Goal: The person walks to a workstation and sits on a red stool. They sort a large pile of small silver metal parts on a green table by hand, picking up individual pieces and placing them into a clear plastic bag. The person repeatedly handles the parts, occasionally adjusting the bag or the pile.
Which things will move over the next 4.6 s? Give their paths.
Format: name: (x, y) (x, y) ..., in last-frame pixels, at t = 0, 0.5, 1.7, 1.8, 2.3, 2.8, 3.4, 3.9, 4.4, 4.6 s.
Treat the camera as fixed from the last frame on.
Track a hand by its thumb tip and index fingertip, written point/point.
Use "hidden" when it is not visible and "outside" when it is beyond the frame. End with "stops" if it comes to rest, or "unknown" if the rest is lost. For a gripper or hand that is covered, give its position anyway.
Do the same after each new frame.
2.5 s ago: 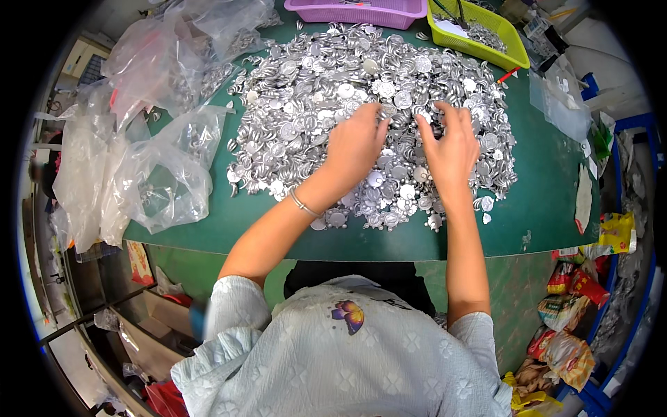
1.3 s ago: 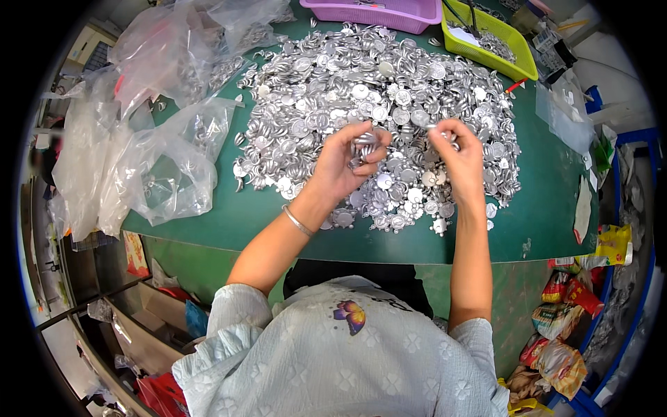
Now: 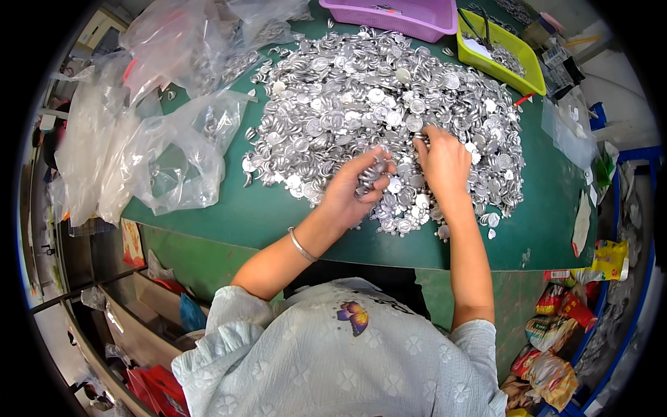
handful of silver metal parts: (370, 175) (388, 195) (233, 198) (197, 180) hidden hidden hidden hidden hidden hidden
small bunch of ribbed silver parts: hidden hidden hidden hidden hidden hidden hidden hidden (465, 121) (461, 157)
left hand: (374, 152)/(389, 155) (385, 171)/(405, 169) (215, 179)/(221, 175) (178, 172)/(181, 167) (208, 182)/(182, 176) (420, 77)/(420, 63) (373, 148)/(386, 136) (378, 148)/(390, 132) (396, 117)/(400, 103) (392, 112)/(394, 96)
right hand: (419, 140)/(429, 139) (453, 148)/(448, 151) (346, 214)/(345, 203) (347, 218)/(345, 210) (419, 182)/(417, 177) (434, 67)/(441, 77) (403, 149)/(413, 121) (416, 190)/(411, 179) (461, 123)/(461, 116) (470, 157)/(464, 140)

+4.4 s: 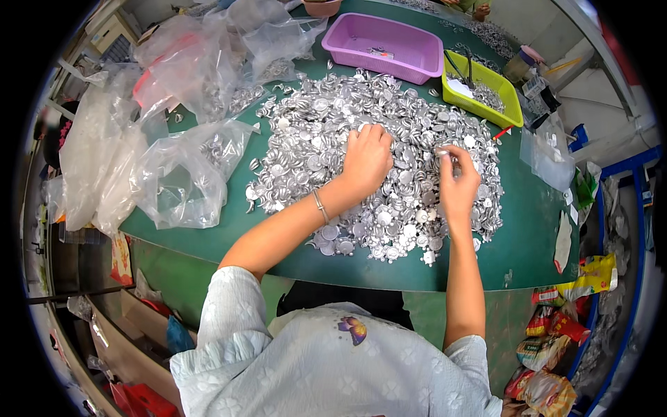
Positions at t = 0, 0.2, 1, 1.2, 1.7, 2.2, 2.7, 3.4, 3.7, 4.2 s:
handful of silver metal parts: hidden hidden hidden hidden (354, 199) hidden hidden (352, 200) (363, 220) (380, 252)
small bunch of ribbed silver parts: (446, 156) (443, 188) (441, 197) (438, 185) (442, 197) (443, 208) (443, 220) (427, 219) (420, 216) (406, 235)
left hand: (386, 154)/(389, 142) (382, 149)/(384, 135) (377, 194)/(385, 186) (376, 190)/(385, 182) (355, 189)/(364, 179) (386, 217)/(380, 202) (385, 206)/(381, 197) (349, 182)/(362, 180) (367, 202)/(362, 200) (385, 226)/(396, 240)
right hand: (443, 158)/(443, 152) (451, 187)/(445, 173) (454, 192)/(446, 182) (422, 178)/(431, 180) (452, 181)/(445, 189) (396, 212)/(404, 197) (456, 197)/(444, 205) (407, 209)/(407, 210) (401, 206)/(403, 203) (408, 211)/(401, 216)

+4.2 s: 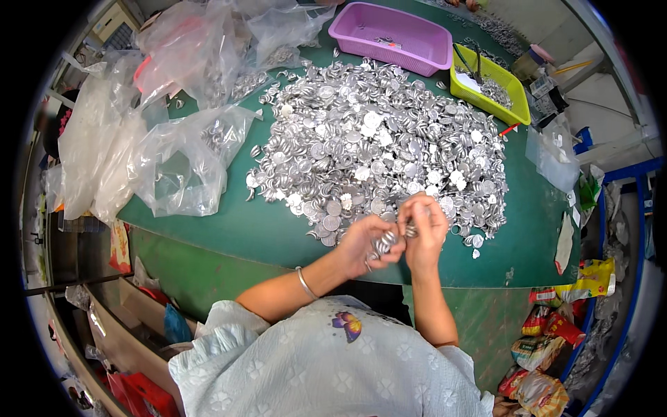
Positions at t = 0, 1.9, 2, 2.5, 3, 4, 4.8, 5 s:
left hand: (388, 218)/(399, 233) (222, 229)/(208, 216) (245, 273)/(245, 270) (255, 315)/(257, 316) (267, 285)/(271, 287) (372, 316)/(388, 296) (445, 154)/(454, 138) (439, 152)/(445, 134)
right hand: (414, 204)/(406, 209) (425, 290)/(420, 310) (438, 298)/(426, 311) (410, 301)/(404, 307) (401, 285)/(399, 288) (365, 313)/(358, 300) (456, 154)/(459, 133) (457, 160)/(459, 142)

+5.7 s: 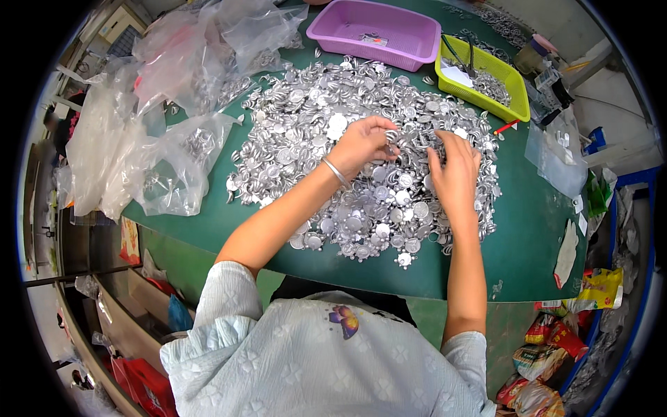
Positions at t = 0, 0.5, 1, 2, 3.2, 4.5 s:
handful of silver metal parts: (391, 141) (377, 143) (381, 154) (390, 177) (389, 181) (376, 225)
left hand: (386, 142)/(396, 129) (387, 145)/(384, 140) (394, 134)/(394, 129) (398, 158)/(410, 155) (396, 159)/(409, 157) (389, 193)/(411, 201)
right hand: (430, 152)/(438, 135) (424, 146)/(432, 144) (427, 148)/(429, 138) (437, 143)/(442, 145) (398, 177)/(398, 167) (408, 182)/(413, 172)

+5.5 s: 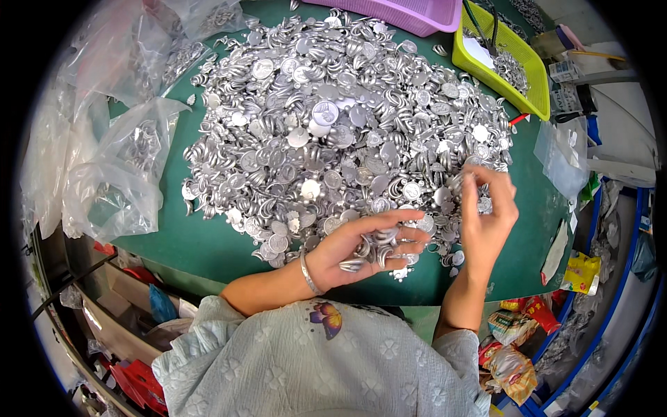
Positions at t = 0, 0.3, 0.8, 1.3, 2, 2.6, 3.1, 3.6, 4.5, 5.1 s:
handful of silver metal parts: (373, 250) (372, 255) (376, 248) (372, 253) (373, 254) (377, 254) (378, 254) (375, 249) (352, 278) (357, 288)
left hand: (399, 214)/(420, 217) (397, 224)/(421, 233) (398, 210)/(421, 220) (397, 223)/(405, 247) (399, 230)/(415, 236) (402, 231)/(414, 233) (399, 229)/(416, 233) (395, 225)/(409, 230) (363, 264)/(380, 250) (365, 272)/(378, 258)
right hand: (458, 182)/(458, 175) (457, 171)/(466, 160) (419, 226)/(419, 213) (402, 196)/(404, 182) (454, 169)/(457, 154) (462, 164)/(461, 152) (461, 172)/(465, 160) (433, 206)/(445, 184) (432, 246)/(434, 240) (420, 220)/(444, 202)

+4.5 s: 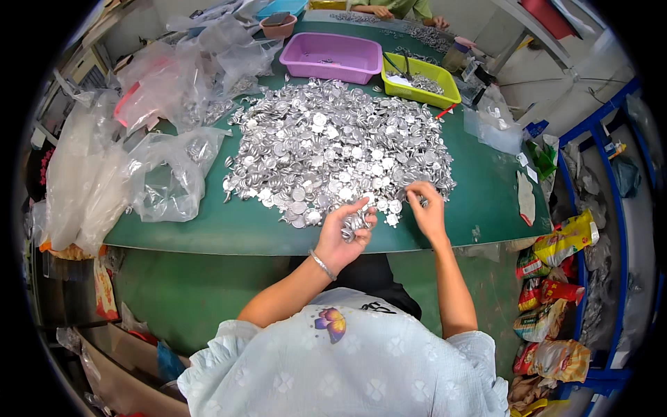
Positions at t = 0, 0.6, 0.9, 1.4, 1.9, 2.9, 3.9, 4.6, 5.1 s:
handful of silver metal parts: (354, 222) (360, 231) (366, 223) (381, 230) (382, 236) (384, 232) (390, 240) (390, 233) (391, 229)
left hand: (358, 202)/(368, 196) (361, 207)/(368, 202) (371, 200)/(374, 197) (384, 210)/(390, 207) (386, 216)/(392, 213) (391, 215)/(398, 213) (399, 220)/(405, 228) (397, 212)/(403, 211) (388, 201)/(405, 207)
right hand: (407, 197)/(407, 192) (393, 188)/(404, 167) (402, 202)/(407, 181) (401, 204)/(403, 188) (406, 207)/(403, 196) (433, 199)/(434, 191) (434, 182)/(434, 172) (410, 214)/(410, 210) (425, 196)/(430, 194)

